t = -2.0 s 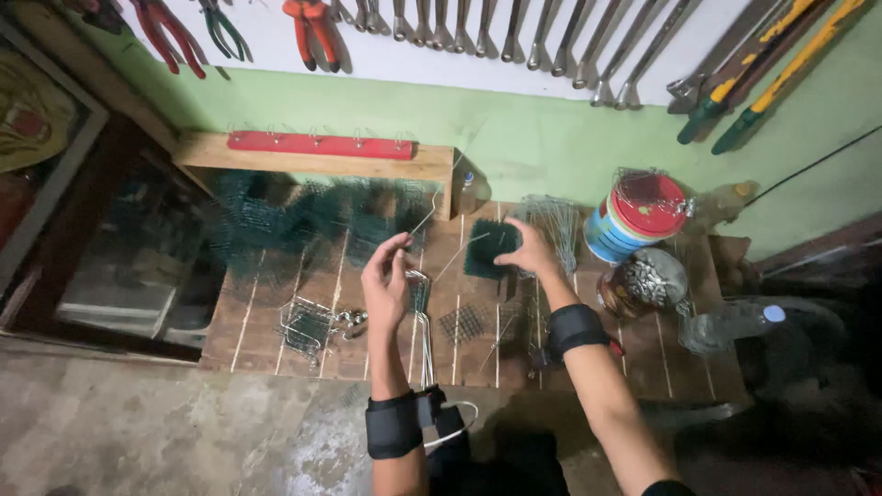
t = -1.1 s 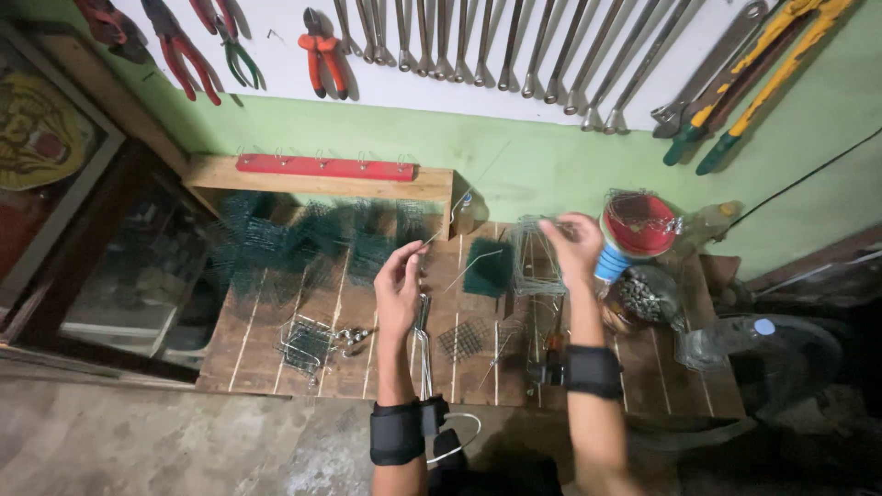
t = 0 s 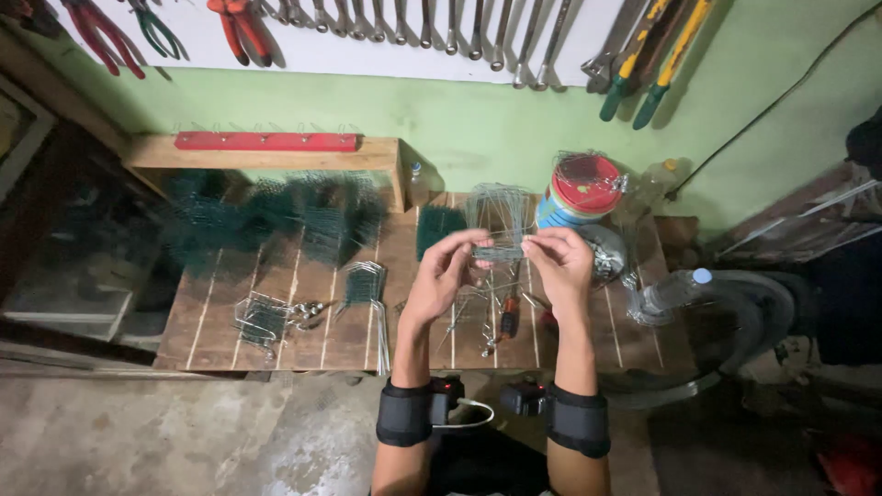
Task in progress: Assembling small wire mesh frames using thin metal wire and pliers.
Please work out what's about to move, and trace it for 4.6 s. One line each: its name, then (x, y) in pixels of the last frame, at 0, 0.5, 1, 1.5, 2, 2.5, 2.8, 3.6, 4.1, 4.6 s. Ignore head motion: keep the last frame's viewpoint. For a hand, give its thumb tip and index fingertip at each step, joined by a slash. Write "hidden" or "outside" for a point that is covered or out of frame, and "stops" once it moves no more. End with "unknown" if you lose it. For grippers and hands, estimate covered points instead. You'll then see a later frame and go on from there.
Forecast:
bent wire frame with long tail: (469, 237) (455, 216) (427, 182) (440, 175) (442, 176) (440, 176) (437, 178) (440, 175) (441, 178) (446, 179)
small green wire mesh square: (504, 248) (491, 225) (453, 223) (458, 215) (458, 212) (456, 211) (457, 212) (462, 209) stops
left hand: (468, 245)/(486, 234) (473, 241)/(466, 217) (435, 224)/(421, 199) (442, 220)/(421, 194) (460, 233)/(427, 178) (452, 228)/(431, 183) (458, 234)/(446, 195) stops
right hand: (527, 245)/(536, 234) (515, 220)/(528, 214) (489, 216)/(479, 204) (486, 219)/(490, 206) (488, 219)/(489, 207) (487, 217)/(486, 207) (489, 217)/(489, 207) (502, 222)/(509, 198) (500, 222)/(501, 204) (503, 226)/(501, 211)

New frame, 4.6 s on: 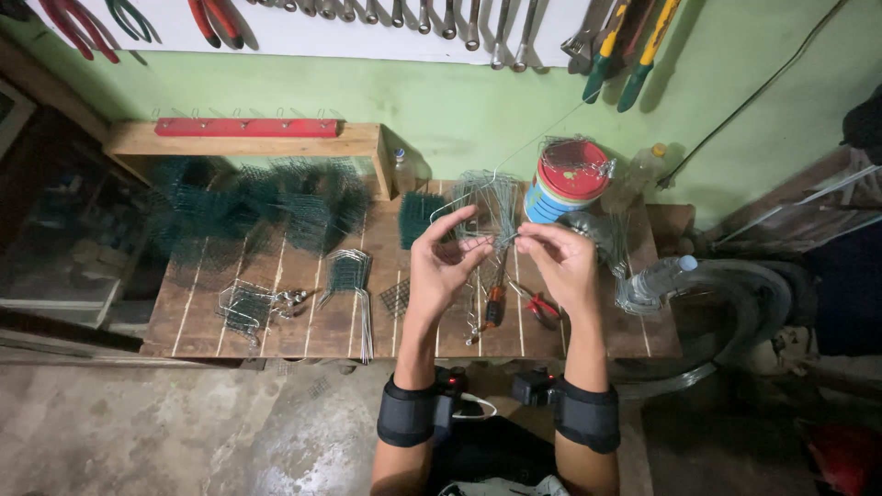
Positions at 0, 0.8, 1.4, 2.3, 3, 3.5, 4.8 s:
bent wire frame with long tail: (470, 193) (465, 195) (474, 198) (475, 203) (479, 207) (478, 209) (480, 197)
left hand: (487, 249)/(474, 208) (481, 252)/(468, 211) (486, 255)/(477, 214) (486, 260)/(477, 218) (486, 265)/(479, 221) (486, 267)/(481, 224) (483, 258)/(477, 215)
right hand: (527, 241)/(524, 226) (519, 248)/(517, 230) (524, 254)/(520, 237) (521, 260)/(519, 239) (520, 260)/(520, 247) (518, 261)/(518, 250) (525, 251)/(534, 228)

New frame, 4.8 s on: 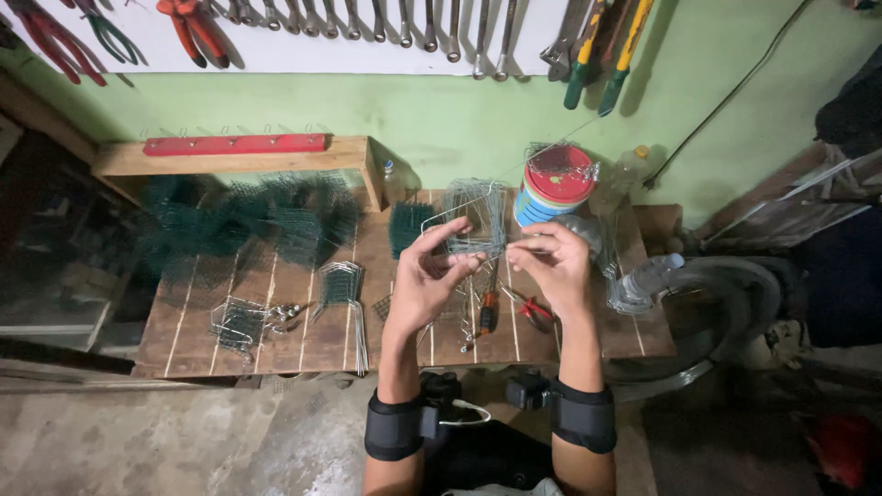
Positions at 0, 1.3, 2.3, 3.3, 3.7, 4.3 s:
bent wire frame with long tail: (469, 203) (422, 201) (412, 194) (430, 186) (434, 190) (441, 188)
small green wire mesh square: (482, 234) (438, 227) (429, 219) (454, 209) (456, 213) (461, 211)
red-handled pliers: (532, 309) (532, 309) (536, 309) (505, 244) stops
left hand: (473, 262)/(465, 220) (445, 250)/(427, 213) (436, 252)/(414, 216) (458, 243)/(435, 205) (461, 246)/(441, 208) (463, 243)/(445, 204)
right hand: (515, 254)/(522, 231) (561, 236)/(562, 225) (528, 309)/(535, 305) (502, 250)/(492, 257) stops

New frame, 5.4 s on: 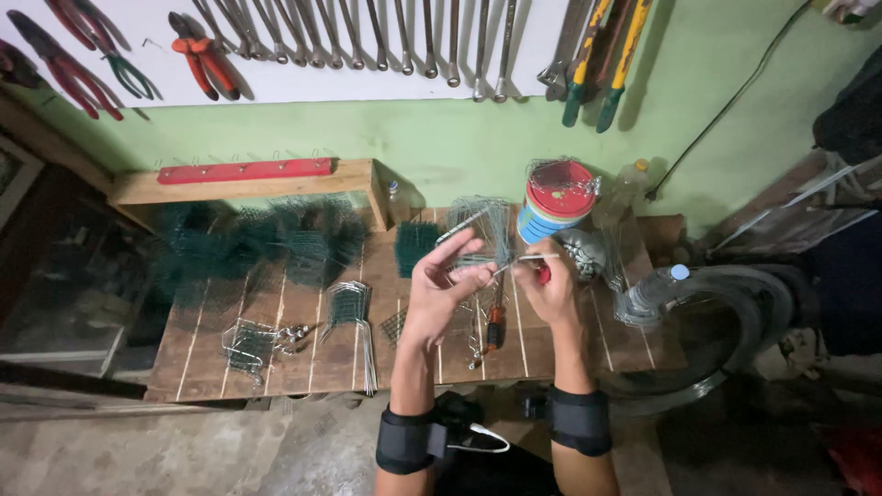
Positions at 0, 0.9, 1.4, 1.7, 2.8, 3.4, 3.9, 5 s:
bent wire frame with long tail: (473, 218) (478, 227) (492, 233) (496, 235) (446, 209) (461, 220) (473, 240) (466, 217)
small green wire mesh square: (485, 244) (483, 247) (492, 251) (496, 252) (466, 236) (479, 241) (488, 251) (482, 242)
red-handled pliers: (539, 271) (512, 281) (517, 280) (520, 280) (513, 271) (520, 269) (529, 268) (518, 267)
left hand: (485, 277)/(472, 231) (467, 262)/(470, 244) (478, 266)/(484, 246) (477, 267)/(491, 245) (474, 257)/(451, 220) (472, 265)/(456, 228) (484, 269)/(476, 235) (478, 270)/(465, 231)
right hand: (514, 267)/(529, 260) (492, 283)/(484, 269) (499, 283)/(498, 283) (503, 284)/(498, 278) (500, 277)/(514, 274) (502, 265)/(509, 264) (506, 259)/(509, 245) (518, 263)/(508, 255)

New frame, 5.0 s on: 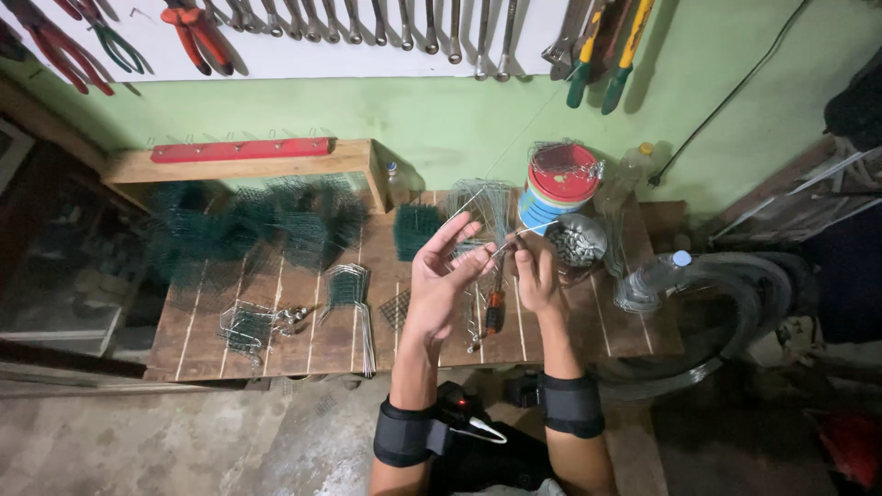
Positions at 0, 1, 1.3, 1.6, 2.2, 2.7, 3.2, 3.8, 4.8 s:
bent wire frame with long tail: (469, 201) (449, 202) (448, 204) (435, 205) (461, 213) (464, 216) (460, 214) (457, 212) (456, 206)
small green wire mesh square: (485, 227) (469, 230) (468, 231) (459, 230) (471, 232) stops
red-handled pliers: (521, 254) (501, 271) (492, 274) (487, 270) (488, 266) (484, 270) (488, 271) (497, 272) (506, 256)
left hand: (481, 256)/(467, 216) (474, 262)/(451, 219) (470, 261)/(451, 219) (466, 259)/(441, 217) (466, 258)/(459, 229) (456, 262)/(456, 237) (457, 257)/(455, 232) (461, 259)/(454, 231) (457, 263)/(447, 220)
right hand: (521, 249)/(510, 241) (513, 257)/(483, 252) (512, 254)/(479, 251) (508, 248)/(478, 245) (506, 244)/(477, 258) (492, 247)/(472, 271) (494, 245)/(475, 266) (498, 245)/(482, 272) (505, 255)/(496, 255)

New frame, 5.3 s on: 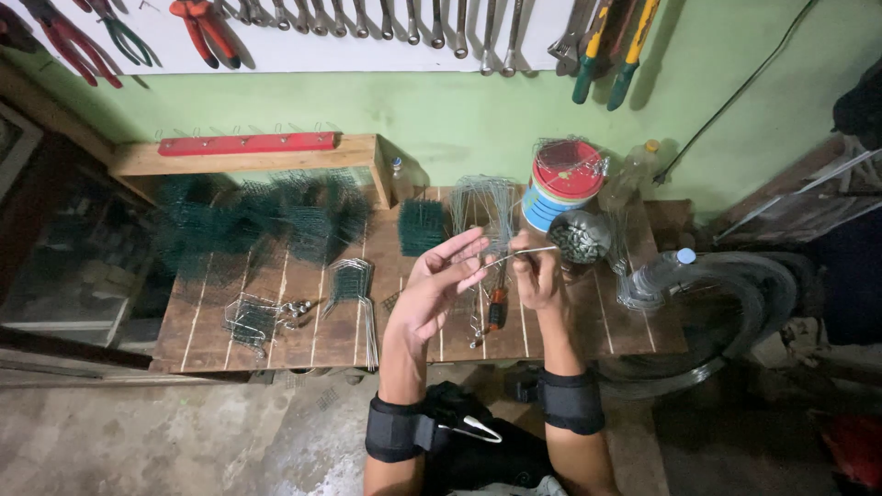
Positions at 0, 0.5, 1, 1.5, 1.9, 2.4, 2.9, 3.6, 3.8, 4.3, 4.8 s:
bent wire frame with long tail: (480, 231) (473, 202) (459, 192) (477, 217) (477, 228) (481, 237) (483, 237) (479, 235) (471, 217) (436, 199) (434, 196)
small green wire mesh square: (491, 245) (488, 230) (476, 221) (486, 236) (483, 247) (484, 258) (485, 258) (483, 257) (481, 243) (458, 228) (450, 224)
red-handled pliers: (521, 262) (527, 255) (521, 256) (515, 258) (511, 258) (514, 253) (516, 251) (515, 250) (518, 250) (539, 250) (519, 241)
left hand: (474, 264)/(479, 232) (472, 260)/(463, 217) (465, 256)/(447, 214) (455, 258)/(450, 217) (453, 266)/(445, 223) (456, 272)/(459, 230) (460, 272)/(460, 230) (454, 274)/(457, 228) (454, 270)/(443, 213) (457, 259)/(388, 199) (451, 248)/(412, 207)
right hand: (516, 257)/(512, 247) (516, 257)/(519, 238) (540, 244)/(513, 237) (509, 259)/(498, 246) (504, 264)/(498, 250) (509, 276)/(510, 255) (511, 273)/(511, 251) (505, 281)/(505, 246) (499, 277)/(497, 231) (511, 239)/(507, 230) (492, 232)/(489, 232)

